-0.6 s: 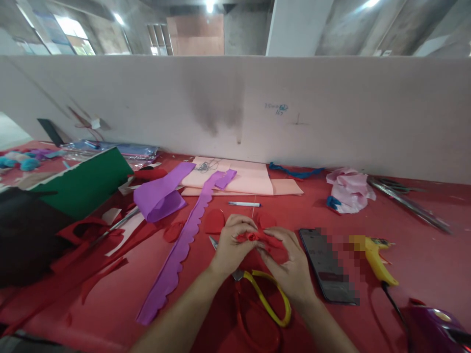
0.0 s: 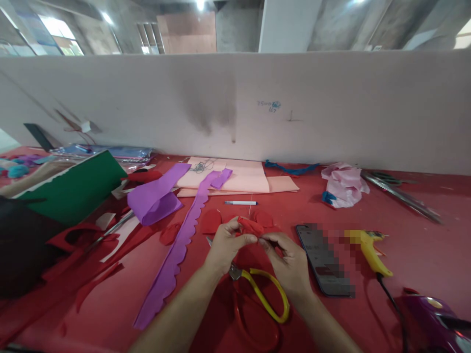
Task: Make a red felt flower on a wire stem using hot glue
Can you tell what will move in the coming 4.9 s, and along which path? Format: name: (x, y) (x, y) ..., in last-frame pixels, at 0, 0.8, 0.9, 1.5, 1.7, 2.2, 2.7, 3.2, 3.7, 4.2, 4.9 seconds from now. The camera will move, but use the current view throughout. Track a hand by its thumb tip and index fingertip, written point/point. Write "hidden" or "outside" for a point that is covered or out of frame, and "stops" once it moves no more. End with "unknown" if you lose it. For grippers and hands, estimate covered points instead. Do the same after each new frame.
left hand: (257, 238)/(258, 230) (257, 236)/(258, 235) (258, 237)/(260, 236) (257, 240)/(257, 236) (258, 241)/(258, 235) (256, 243)/(256, 241) (256, 243)/(255, 238) (255, 238)/(254, 234) (260, 239)/(257, 237) (259, 238)/(256, 230) (262, 239)/(263, 236)

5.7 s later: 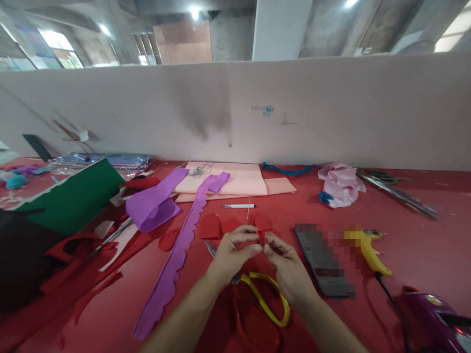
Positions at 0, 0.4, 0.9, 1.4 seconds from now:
left hand: (263, 247)/(267, 240) (261, 243)/(260, 241) (252, 240)/(255, 227) (252, 237)/(252, 228)

